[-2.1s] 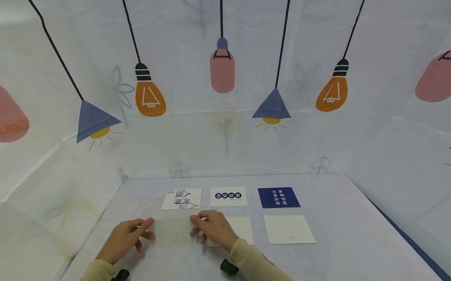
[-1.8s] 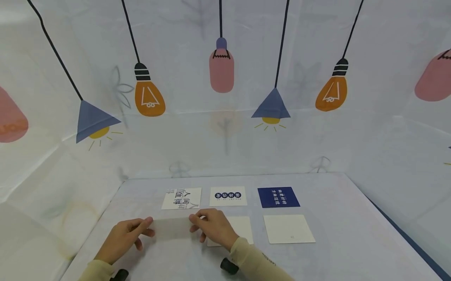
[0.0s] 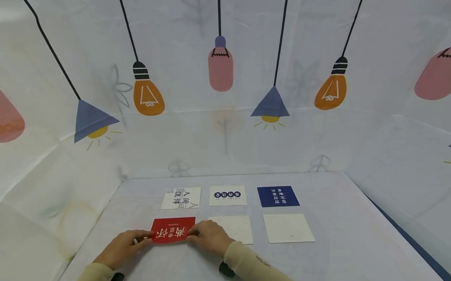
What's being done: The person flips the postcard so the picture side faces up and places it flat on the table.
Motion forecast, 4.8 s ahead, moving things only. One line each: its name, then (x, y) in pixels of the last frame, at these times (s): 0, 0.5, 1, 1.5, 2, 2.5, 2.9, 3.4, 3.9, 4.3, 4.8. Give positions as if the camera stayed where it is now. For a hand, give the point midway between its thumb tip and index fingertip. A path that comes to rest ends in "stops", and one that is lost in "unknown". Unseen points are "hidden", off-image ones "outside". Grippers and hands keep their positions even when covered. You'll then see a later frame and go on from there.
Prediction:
left hand: (151, 243) (151, 242) (159, 233) (173, 228) (192, 223) (210, 227) (213, 232) (213, 232) (213, 226) stops
right hand: (185, 242) (186, 243) (194, 230) (208, 224) (224, 223) (240, 224) (248, 225) (247, 227) (247, 226) (247, 224) (249, 222)

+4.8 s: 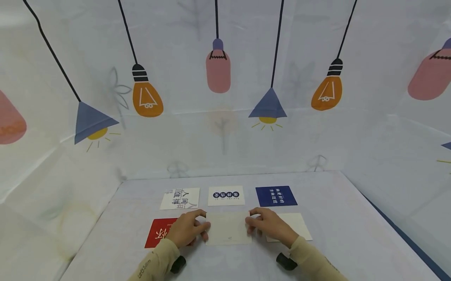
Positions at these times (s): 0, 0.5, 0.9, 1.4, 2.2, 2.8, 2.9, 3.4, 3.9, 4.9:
red MONEY postcard: (228, 229) (228, 226) (227, 221) (228, 214) (230, 225) (231, 226) (231, 226) (232, 228) (232, 228) (228, 223)
left hand: (210, 226) (209, 223) (210, 223) (212, 220) (213, 234) (214, 238) (214, 238) (214, 240) (214, 239) (243, 220)
right hand: (247, 222) (246, 219) (246, 216) (245, 217) (246, 236) (247, 238) (247, 239) (246, 242) (247, 239) (275, 218)

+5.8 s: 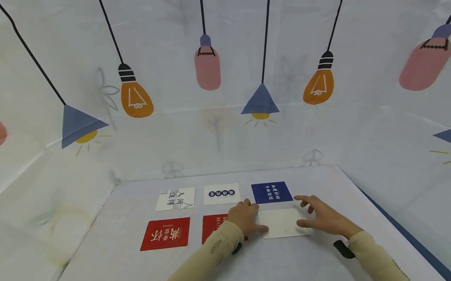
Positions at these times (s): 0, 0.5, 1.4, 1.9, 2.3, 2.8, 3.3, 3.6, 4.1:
pale peach postcard with red characters: (283, 222) (282, 222) (281, 219) (281, 218) (280, 218) (282, 218) (282, 216) (279, 207) (279, 206)
left hand: (264, 222) (265, 224) (265, 216) (266, 215) (267, 215) (269, 215) (270, 215) (270, 214) (271, 219)

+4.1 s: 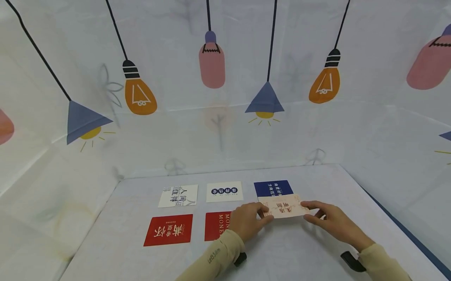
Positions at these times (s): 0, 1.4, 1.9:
pale peach postcard with red characters: (285, 206) (287, 219) (287, 220)
left hand: (273, 218) (278, 229) (278, 231)
right hand: (306, 214) (308, 229) (308, 230)

